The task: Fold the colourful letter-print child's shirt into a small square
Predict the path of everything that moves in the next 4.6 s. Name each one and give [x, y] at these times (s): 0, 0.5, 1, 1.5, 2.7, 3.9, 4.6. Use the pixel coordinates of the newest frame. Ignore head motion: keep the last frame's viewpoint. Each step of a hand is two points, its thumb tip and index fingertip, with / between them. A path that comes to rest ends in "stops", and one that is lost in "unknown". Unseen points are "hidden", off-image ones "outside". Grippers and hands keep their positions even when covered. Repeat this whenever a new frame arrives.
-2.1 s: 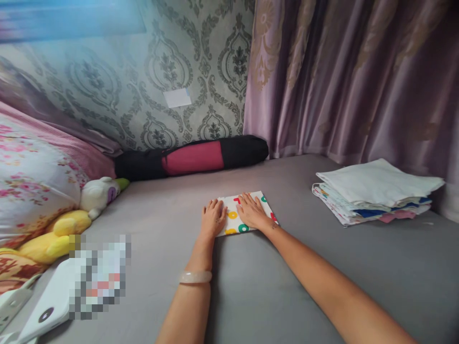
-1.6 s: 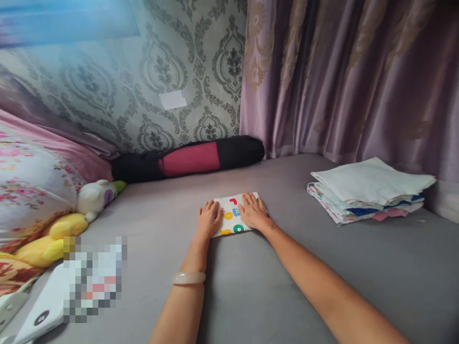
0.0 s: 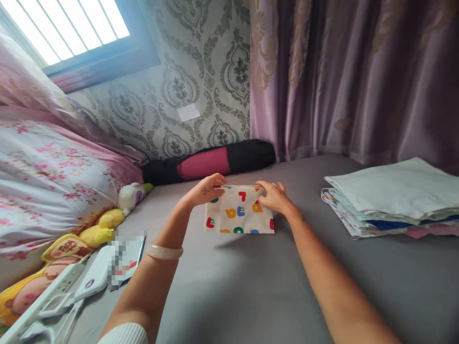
colourful letter-print child's shirt: [240, 209] [234, 191] [230, 196] [238, 204] [237, 217] stops
left hand: [223, 192]/[226, 185] [216, 178]/[221, 176] [213, 176]/[219, 173] [213, 205]/[224, 200] [233, 212]/[233, 203] [236, 212]/[236, 202] [226, 211]/[221, 205]
right hand: [263, 197]/[255, 184] [263, 189]/[258, 178] [258, 191]/[252, 188] [263, 203]/[254, 202] [239, 210]/[237, 199] [239, 212]/[238, 202] [247, 209]/[254, 200]

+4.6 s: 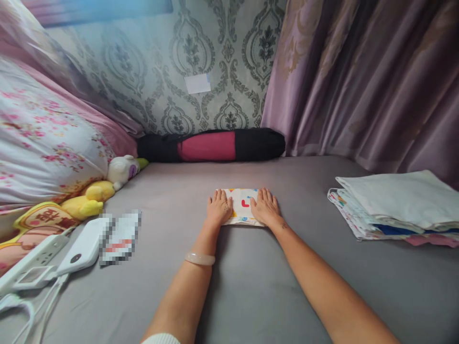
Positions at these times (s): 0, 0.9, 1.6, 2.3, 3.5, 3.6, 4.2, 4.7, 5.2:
left hand: [231, 198]/[225, 192] [224, 194]/[224, 187] [233, 198]/[228, 191] [232, 194]/[233, 192] [196, 191]/[198, 189] [196, 191]/[198, 189] [193, 191]/[195, 189] [188, 190]/[190, 188] [184, 190]/[186, 187]
right hand: [253, 199]/[260, 190] [255, 195]/[260, 185] [252, 198]/[258, 189] [249, 199]/[253, 190] [230, 202]/[235, 192] [230, 202]/[235, 192] [220, 200]/[227, 191] [213, 203]/[219, 193] [207, 204]/[214, 195]

